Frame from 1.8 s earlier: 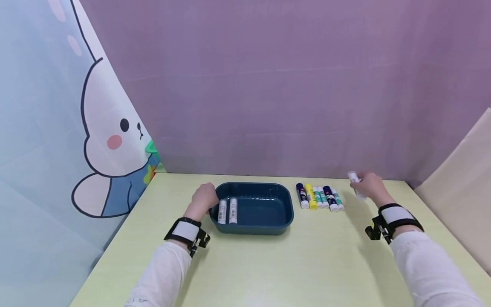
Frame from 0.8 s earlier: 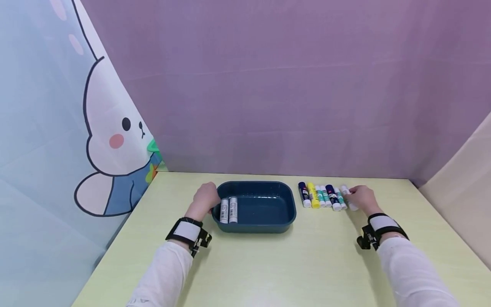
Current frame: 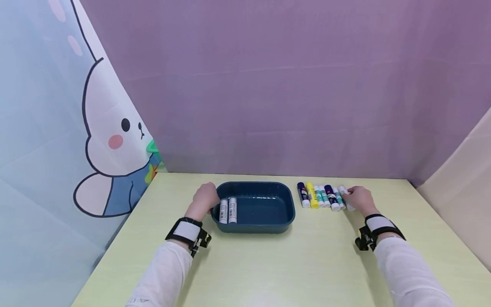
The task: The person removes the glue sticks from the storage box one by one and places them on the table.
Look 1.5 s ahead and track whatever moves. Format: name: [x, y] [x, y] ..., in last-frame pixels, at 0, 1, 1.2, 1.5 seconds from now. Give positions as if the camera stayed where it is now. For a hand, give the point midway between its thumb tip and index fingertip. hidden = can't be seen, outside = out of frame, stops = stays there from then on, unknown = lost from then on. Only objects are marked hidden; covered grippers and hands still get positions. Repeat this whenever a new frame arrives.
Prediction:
right hand: [346, 194] [337, 165] [332, 156] [316, 150]

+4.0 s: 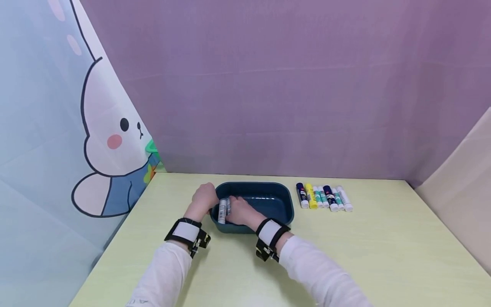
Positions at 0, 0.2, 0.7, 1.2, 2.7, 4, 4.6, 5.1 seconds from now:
white glue stick with barcode: [229, 208] [229, 208] [230, 207] [230, 208] [270, 181] [322, 203] [319, 222] [315, 224]
right hand: [226, 207] [227, 206] [229, 211] [229, 211] [266, 179] [318, 199] [316, 218] [313, 220]

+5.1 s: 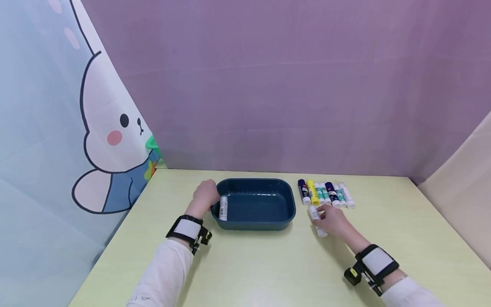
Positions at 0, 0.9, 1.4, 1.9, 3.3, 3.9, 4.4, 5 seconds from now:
right hand: [315, 217] [311, 218] [312, 217] [313, 216] [312, 214] [315, 189] [301, 156] [256, 165]

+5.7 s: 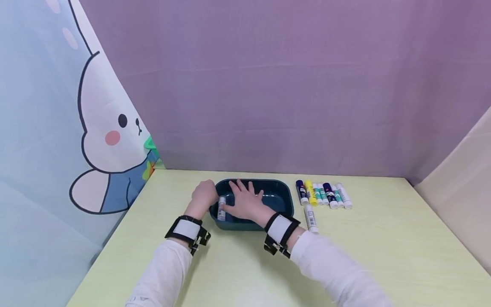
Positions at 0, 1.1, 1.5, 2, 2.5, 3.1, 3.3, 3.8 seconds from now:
white glue stick with barcode: [221, 209] [220, 205] [220, 205] [220, 206] [231, 207] [255, 183] [266, 178] [302, 181]
right hand: [223, 193] [222, 201] [220, 205] [219, 205] [225, 202] [247, 177] [258, 171] [296, 173]

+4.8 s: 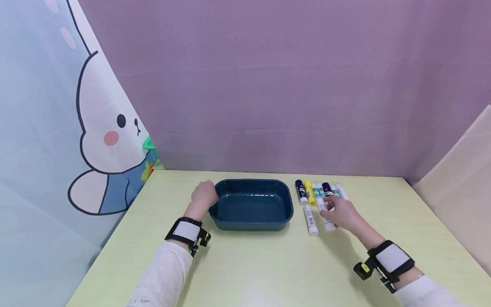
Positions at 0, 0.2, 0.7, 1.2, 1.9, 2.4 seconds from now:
left hand: [212, 196] [212, 196] [212, 196] [212, 197] [216, 195] [219, 183]

